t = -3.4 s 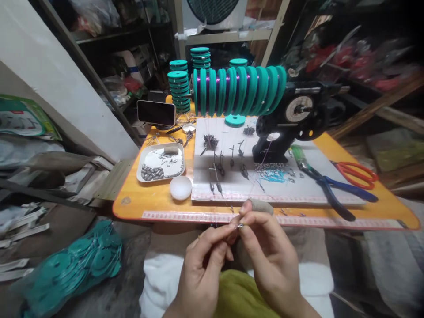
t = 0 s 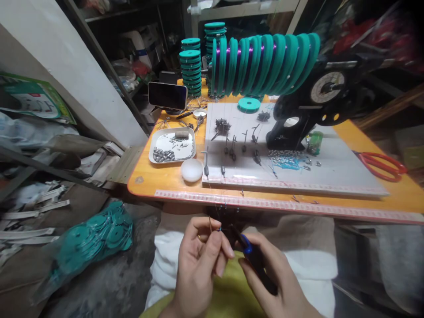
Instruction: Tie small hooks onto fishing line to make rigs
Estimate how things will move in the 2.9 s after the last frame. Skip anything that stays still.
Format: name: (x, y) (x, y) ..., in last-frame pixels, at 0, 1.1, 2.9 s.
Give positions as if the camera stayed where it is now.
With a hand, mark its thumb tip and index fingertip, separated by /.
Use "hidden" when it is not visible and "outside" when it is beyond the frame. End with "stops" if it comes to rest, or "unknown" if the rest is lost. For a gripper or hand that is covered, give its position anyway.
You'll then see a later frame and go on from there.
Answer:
blue-handled pliers: (252, 256) (245, 260) (359, 174)
fishing line rig with small metal fitting: (217, 229) (216, 241) (207, 228)
left hand: (218, 230)/(218, 230) (193, 229)/(207, 260) (181, 225)/(201, 252)
right hand: (245, 260)/(241, 238) (234, 267)/(227, 257) (225, 243)/(190, 210)

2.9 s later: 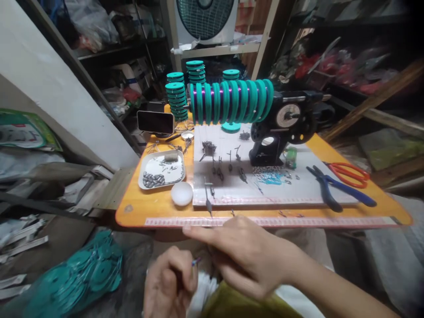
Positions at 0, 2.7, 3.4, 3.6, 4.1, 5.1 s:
red-handled scissors: (344, 172) (384, 166) (246, 298) (244, 299) (242, 301) (348, 171)
fishing line rig with small metal fitting: (196, 261) (209, 264) (212, 258) (213, 258) (211, 259) (205, 240)
small pink-handled needle tool: hidden (221, 308) (211, 302) (211, 300) (209, 301) hidden
left hand: (169, 263)/(191, 289) (220, 269)/(210, 257) (212, 259)/(215, 261) (211, 260)/(216, 261) (209, 260)/(215, 262) (207, 242)/(216, 256)
right hand: (215, 276)/(178, 244) (365, 170)/(386, 149) (243, 301)/(228, 273) (240, 297)/(229, 269) (236, 299)/(226, 270) (346, 165)/(352, 165)

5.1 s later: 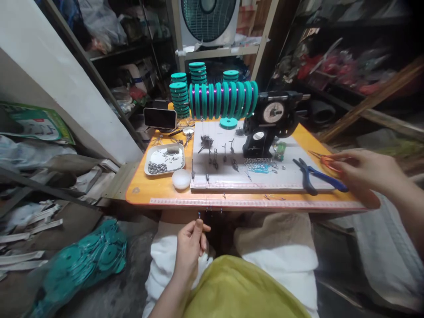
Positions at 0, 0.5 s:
left hand: (201, 215)/(209, 229) (149, 212)/(153, 201)
right hand: (328, 157)/(333, 157) (344, 164)/(343, 156)

